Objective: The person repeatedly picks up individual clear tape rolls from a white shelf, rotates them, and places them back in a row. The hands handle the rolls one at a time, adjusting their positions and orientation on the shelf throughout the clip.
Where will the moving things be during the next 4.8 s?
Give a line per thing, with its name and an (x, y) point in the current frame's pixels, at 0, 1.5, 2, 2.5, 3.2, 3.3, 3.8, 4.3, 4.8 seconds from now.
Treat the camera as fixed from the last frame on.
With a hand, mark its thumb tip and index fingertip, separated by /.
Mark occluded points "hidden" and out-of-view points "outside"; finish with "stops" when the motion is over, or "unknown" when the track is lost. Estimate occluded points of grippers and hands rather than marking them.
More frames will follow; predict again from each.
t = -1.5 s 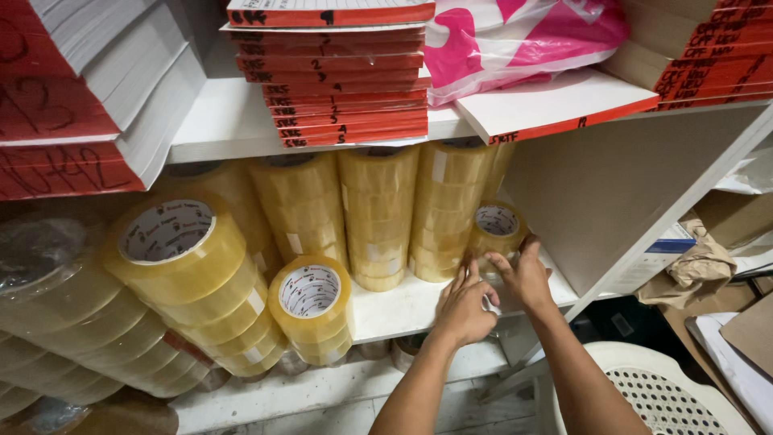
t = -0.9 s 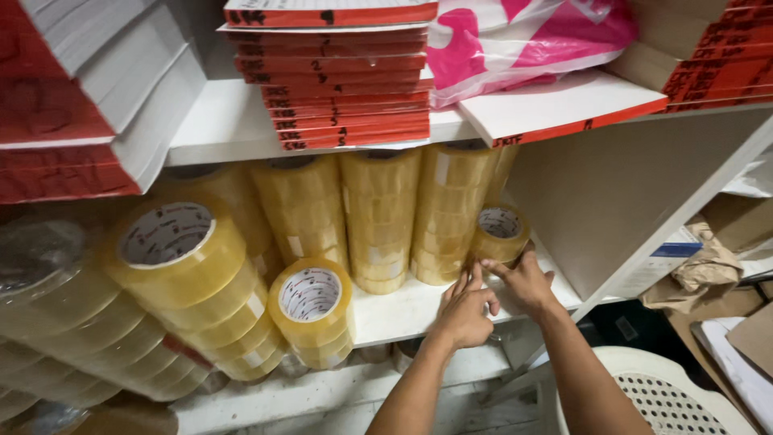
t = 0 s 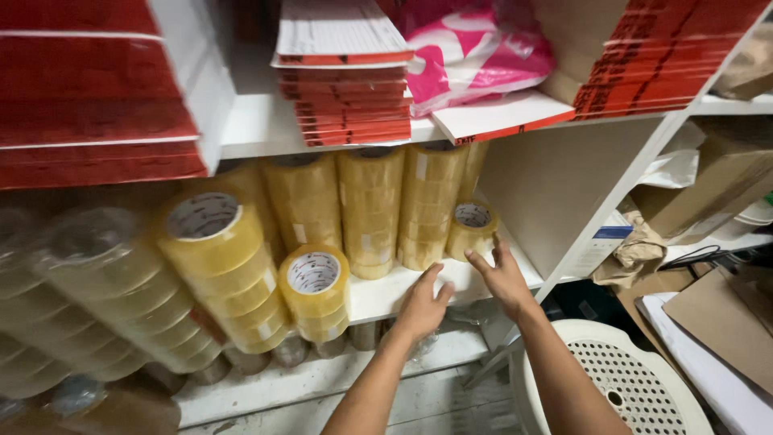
clear yellowish tape roll: (314, 279) (315, 279) (332, 275) (420, 272) (489, 261) (490, 257) (491, 244) (488, 228) (479, 217)
left hand: (451, 284)/(442, 265) (321, 325)/(285, 298) (336, 320)/(299, 292) (411, 317)/(389, 283) (473, 289)/(459, 263) (471, 283)/(460, 258) (474, 270)/(464, 248) (473, 252)/(459, 239) (474, 240)/(462, 250)
right hand: (463, 247)/(494, 236) (317, 316)/(341, 265) (334, 313)/(361, 263) (411, 310)/(453, 266) (484, 291)/(522, 258) (485, 286)/(523, 253) (491, 271)/(526, 242) (489, 254)/(516, 229) (487, 237)/(504, 223)

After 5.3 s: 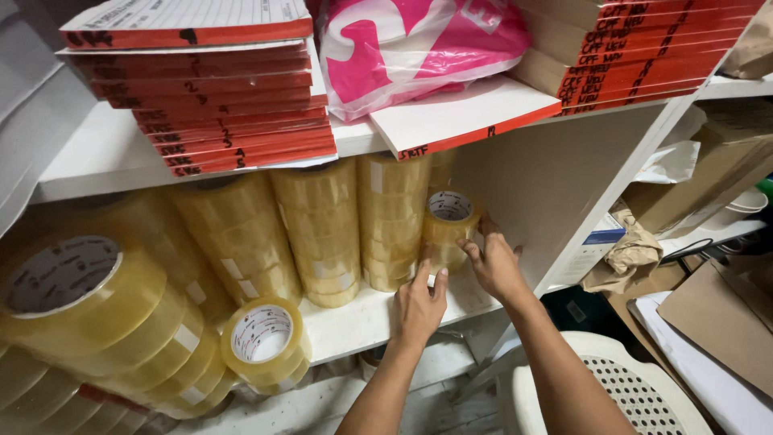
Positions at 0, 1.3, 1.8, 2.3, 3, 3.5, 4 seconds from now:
clear yellowish tape roll: (451, 216) (443, 218) (440, 218) (437, 220) (428, 228) (429, 228) (441, 234)
left hand: (443, 271)/(432, 254) (435, 291)/(431, 258) (435, 291)/(430, 253) (432, 291)/(427, 257) (429, 287)/(422, 238) (430, 303)/(428, 258) (392, 323)/(401, 299)
right hand: (456, 235)/(479, 215) (447, 242)/(474, 219) (444, 240)/(480, 217) (438, 239)/(472, 217) (430, 241)/(468, 216) (424, 246)/(471, 221) (410, 323)/(422, 289)

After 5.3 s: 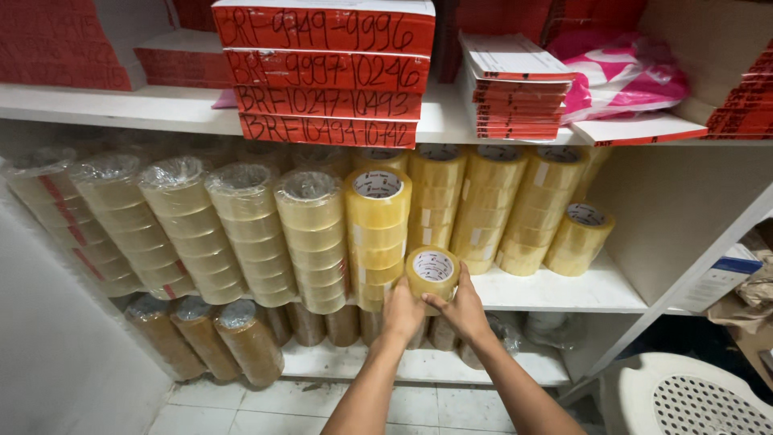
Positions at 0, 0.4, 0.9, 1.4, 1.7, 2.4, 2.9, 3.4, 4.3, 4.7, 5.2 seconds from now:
clear yellowish tape roll: (432, 272) (433, 268) (446, 264) (509, 275) (554, 275) (620, 232) (608, 220) (600, 203) stops
left hand: (425, 295)/(410, 275) (422, 295)/(409, 275) (432, 291)/(420, 270) (489, 296)/(479, 274) (533, 296)/(524, 274) (590, 248)/(582, 229) (583, 235)/(577, 228) (592, 233)/(589, 218) (577, 244)/(576, 222) (590, 254)/(585, 228) (589, 259)/(576, 225)
right hand: (418, 293)/(460, 257) (421, 287)/(459, 254) (435, 284)/(474, 254) (496, 293)/(540, 267) (540, 294)/(587, 273) (605, 239)/(660, 229) (591, 227)/(640, 220) (596, 213)/(608, 227) (579, 213)/(625, 197) (578, 223)/(623, 202) (564, 217)/(605, 206)

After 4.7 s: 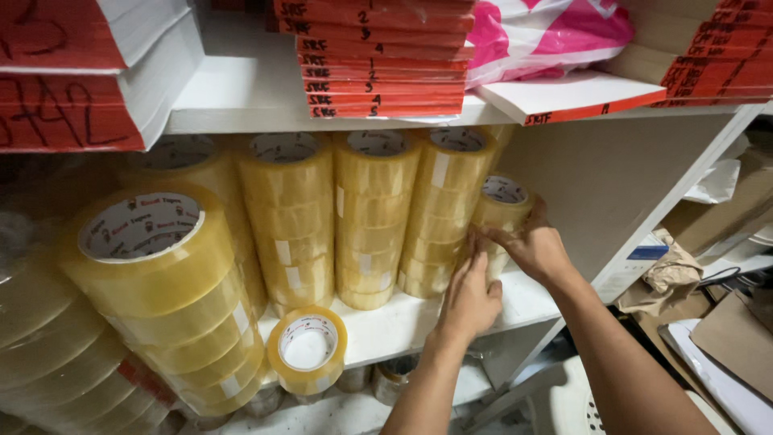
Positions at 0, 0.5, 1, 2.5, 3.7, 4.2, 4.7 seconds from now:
clear yellowish tape roll: (308, 349) (308, 349) (308, 349) (308, 349) (316, 345) (309, 341) (311, 332)
left hand: (504, 274)/(493, 237) (505, 283)/(483, 235) (504, 276)/(491, 245) (496, 300)/(475, 260) (306, 364)/(301, 322) (294, 401)/(291, 345) (307, 376)/(307, 346)
right hand: (484, 231)/(529, 198) (468, 228)/(513, 207) (487, 235)/(524, 217) (479, 257)/(516, 232) (360, 361)/(384, 309) (296, 404)/(337, 324) (297, 394)/(340, 323)

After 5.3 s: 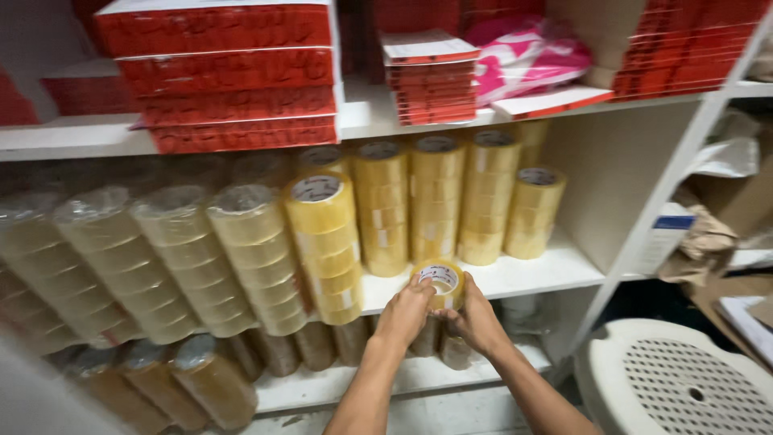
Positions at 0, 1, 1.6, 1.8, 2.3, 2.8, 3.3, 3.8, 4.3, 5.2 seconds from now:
clear yellowish tape roll: (437, 285) (560, 224) (565, 179) (558, 176) (544, 164) (541, 159) (541, 163) (540, 163) (539, 161) (526, 160)
left hand: (431, 313)/(435, 296) (539, 250)/(523, 211) (557, 219)/(535, 189) (552, 217)/(534, 191) (539, 201)/(530, 184) (544, 198)/(534, 188) (539, 219)/(530, 207) (523, 214)/(527, 214) (508, 222)/(508, 209) (348, 213)/(354, 199)
right hand: (426, 309)/(458, 268) (543, 241)/(591, 217) (552, 197)/(598, 175) (548, 193)/(592, 175) (537, 184)/(564, 206) (533, 177)/(560, 153) (530, 182)/(573, 153) (535, 187)/(574, 150) (522, 202)/(554, 181) (392, 210)/(406, 167)

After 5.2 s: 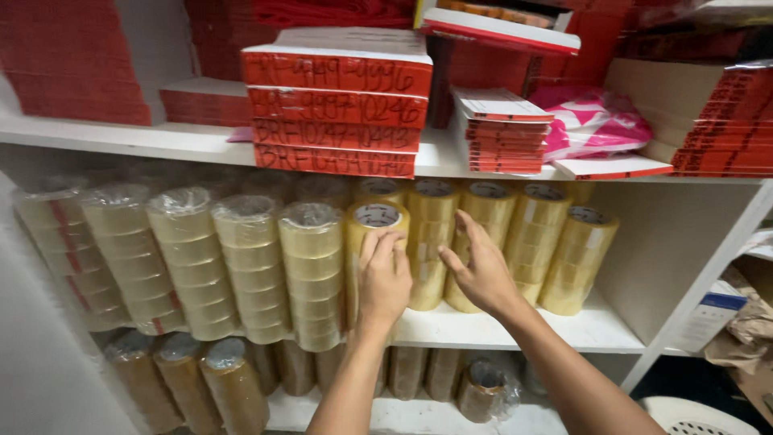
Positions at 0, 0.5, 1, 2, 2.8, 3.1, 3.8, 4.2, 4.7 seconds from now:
clear yellowish tape roll: (378, 224) (375, 224) (374, 224) (495, 221) (610, 232) (622, 225) (600, 214) stops
left hand: (397, 248)/(405, 235) (363, 254)/(347, 234) (362, 251)/(351, 237) (481, 246)/(474, 231) (585, 252)/(581, 236) (597, 254)/(591, 228) (583, 257)/(577, 229) (576, 257)/(577, 229) (571, 260)/(576, 234)
right hand: (439, 251)/(457, 211) (368, 248)/(409, 208) (369, 246)/(408, 214) (489, 247)/(530, 219) (595, 248)/(655, 231) (606, 239)/(666, 224) (590, 230)/(626, 221) (590, 228)/(621, 213) (577, 220)/(602, 210)

